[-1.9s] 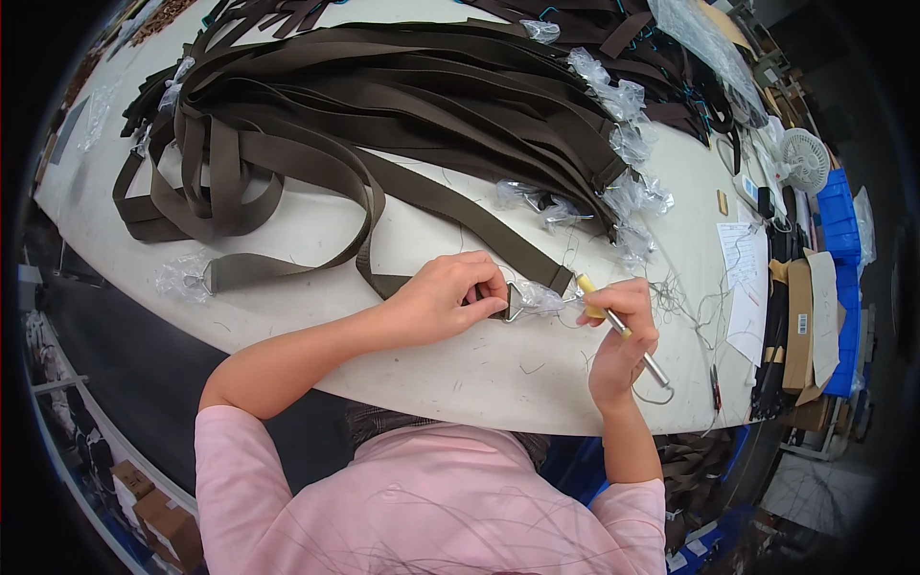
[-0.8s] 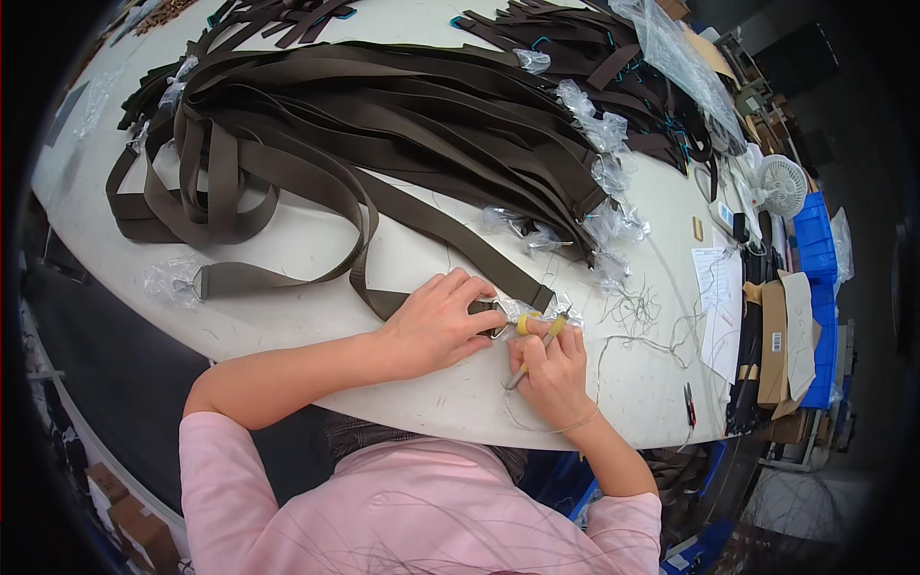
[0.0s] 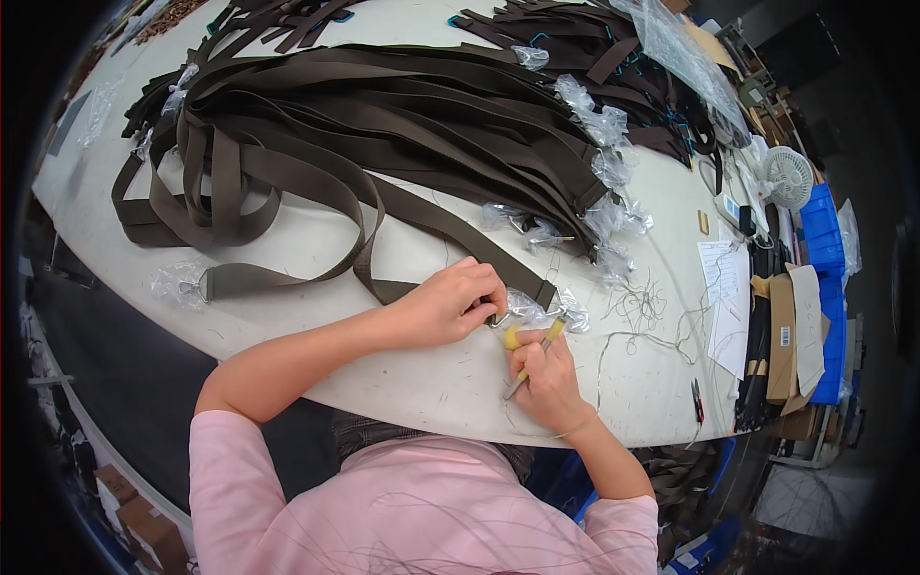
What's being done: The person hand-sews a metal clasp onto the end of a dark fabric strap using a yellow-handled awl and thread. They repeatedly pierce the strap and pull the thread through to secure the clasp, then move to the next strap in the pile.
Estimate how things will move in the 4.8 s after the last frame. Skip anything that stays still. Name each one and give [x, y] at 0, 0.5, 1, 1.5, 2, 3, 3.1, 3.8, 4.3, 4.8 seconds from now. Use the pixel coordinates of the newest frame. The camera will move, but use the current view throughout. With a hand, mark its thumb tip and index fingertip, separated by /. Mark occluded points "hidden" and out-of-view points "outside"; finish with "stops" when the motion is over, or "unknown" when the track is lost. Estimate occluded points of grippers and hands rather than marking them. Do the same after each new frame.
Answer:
yellow-handled metal awl: [533, 359] [537, 361] [536, 361] [580, 355] [566, 327] [552, 330] [553, 330] [556, 318] [547, 315] [547, 317]
left hand: [492, 324]/[495, 313] [495, 325]/[493, 315] [485, 317]/[482, 315] [486, 315]/[484, 312] [486, 316]/[481, 314] [488, 314]/[481, 309] [489, 313]/[483, 307] [475, 321]/[489, 309] [474, 313]/[494, 298] [472, 312]/[491, 298]
right hand: [515, 364]/[520, 361] [518, 364]/[524, 361] [517, 365]/[521, 364] [548, 350]/[553, 337] [575, 291]/[538, 324] [542, 297]/[522, 327] [548, 295]/[527, 328] [560, 282]/[533, 320] [545, 281]/[521, 318] [543, 281]/[521, 319]

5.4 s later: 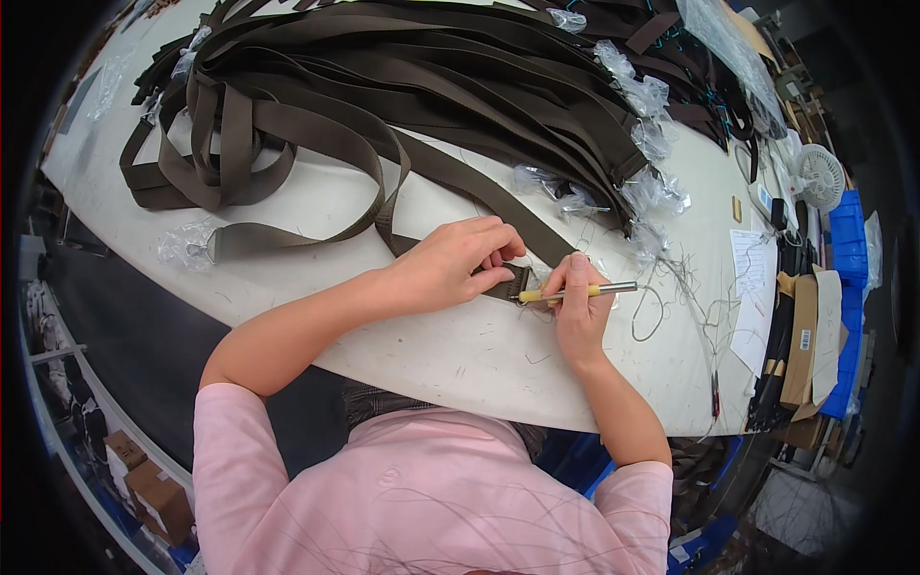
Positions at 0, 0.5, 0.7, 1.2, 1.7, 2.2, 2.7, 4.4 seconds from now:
yellow-handled metal awl: [576, 292] [577, 292] [606, 284] [594, 282] [586, 278] [580, 277] [590, 275] [575, 272]
left hand: [506, 273]/[513, 257] [506, 273]/[515, 254] [500, 268]/[510, 252] [503, 287]/[489, 272] [496, 272]/[496, 264] [499, 273]/[496, 263] [490, 267]/[508, 257] [476, 273]/[498, 261]
right hand: [578, 253]/[549, 292] [579, 253]/[552, 291] [618, 243]/[585, 285] [610, 244]/[567, 282] [591, 240]/[555, 273] [580, 241]/[550, 274] [601, 237]/[566, 272] [571, 234]/[543, 268]

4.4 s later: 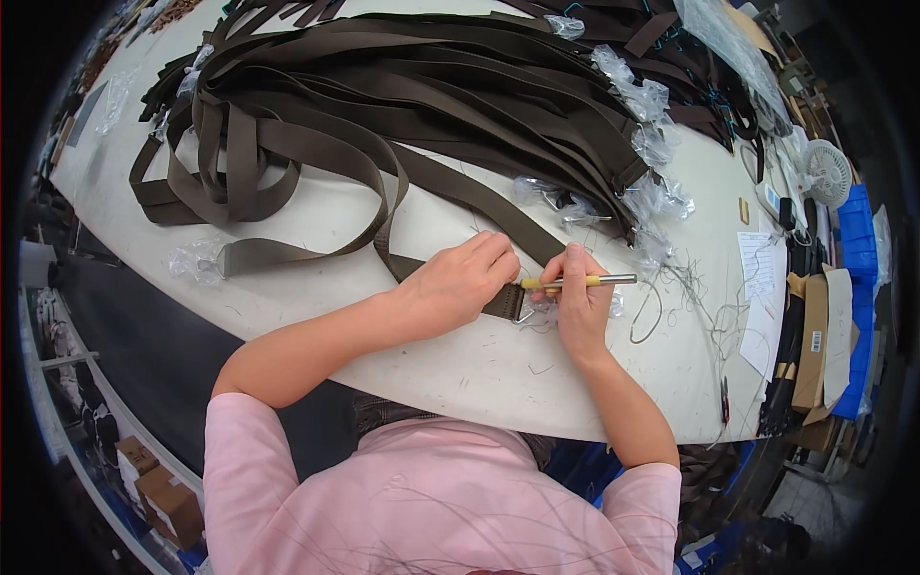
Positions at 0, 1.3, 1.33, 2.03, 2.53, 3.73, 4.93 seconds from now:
yellow-handled metal awl: [578, 282] [625, 301] [638, 302] [583, 292] [583, 294] [651, 318] [579, 322]
left hand: [480, 284]/[501, 273] [513, 286]/[512, 279] [514, 285]/[512, 279] [515, 275]/[504, 276] [514, 277]/[503, 276] [508, 317]/[521, 294] [522, 293]/[511, 292]
right hand: [573, 244]/[546, 279] [582, 303]/[603, 281] [593, 295]/[614, 271] [592, 258]/[554, 289] [589, 257]/[553, 289] [684, 291]/[633, 316] [584, 287]/[554, 321]

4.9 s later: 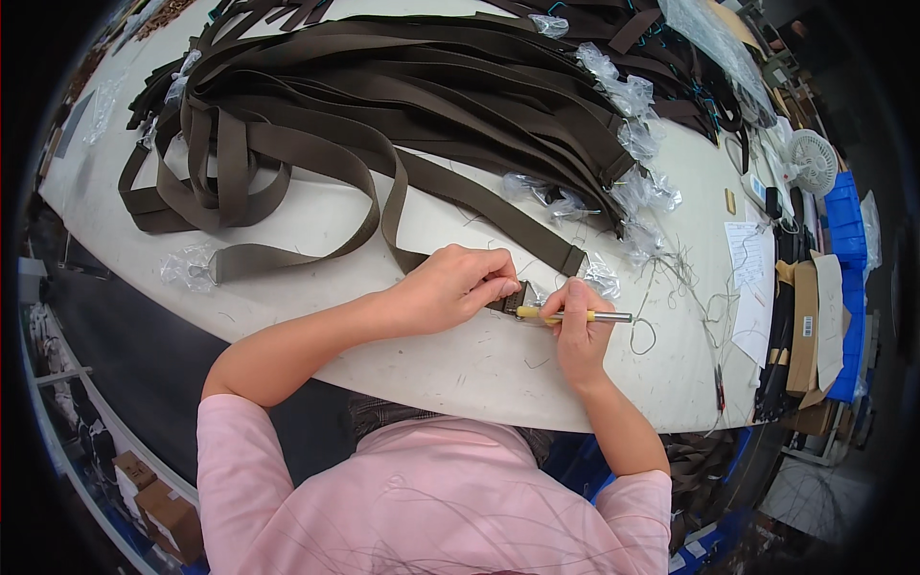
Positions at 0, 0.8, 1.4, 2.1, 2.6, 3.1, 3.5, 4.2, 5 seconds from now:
yellow-handled metal awl: [572, 315] [581, 297] [576, 300] [575, 298] [602, 291] [574, 299] [576, 299] [577, 282] [572, 278]
left hand: [514, 288]/[504, 288] [485, 292]/[502, 283] [488, 292]/[503, 286] [485, 288]/[501, 281] [508, 296]/[494, 277] [498, 293]/[491, 277] [500, 293]/[493, 279] [494, 297]/[491, 285] [493, 279]/[489, 276]
right hand: [576, 280]/[547, 315] [579, 261]/[554, 302] [571, 262]/[549, 305] [570, 262]/[549, 304] [617, 250]/[588, 295] [571, 260]/[548, 305] [573, 261]/[550, 303] [578, 245]/[550, 281] [569, 241]/[544, 276]

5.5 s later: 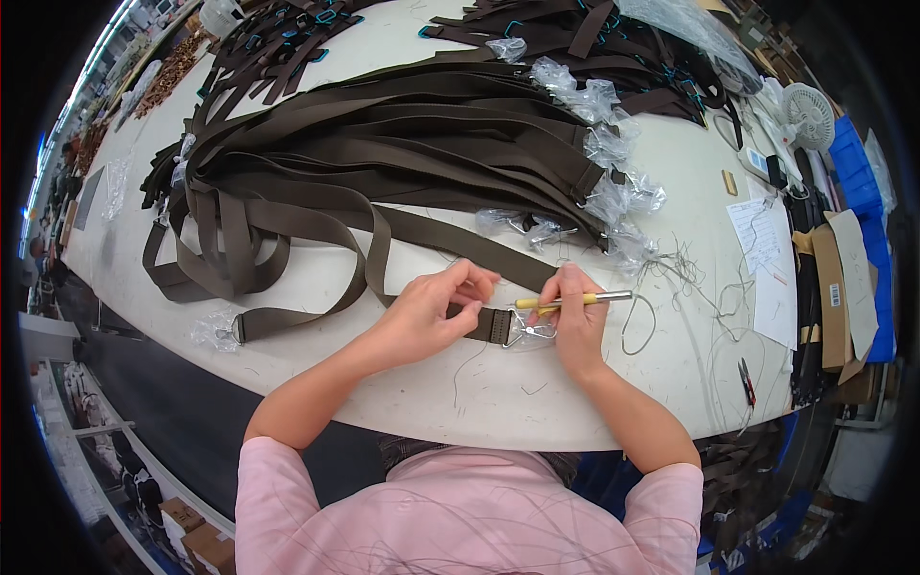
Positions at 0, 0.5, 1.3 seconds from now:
yellow-handled metal awl: [572, 300] [621, 294] [598, 338]
dark fabric strap with metal clasp: [378, 250] [230, 210] [223, 240]
dark fabric strap with metal clasp: [443, 237] [443, 237] [384, 222]
left hand: [478, 312]/[484, 279] [186, 207]/[201, 170] [511, 308]/[521, 293]
right hand: [564, 268]/[543, 298] [598, 278]/[597, 260] [549, 344]/[577, 336]

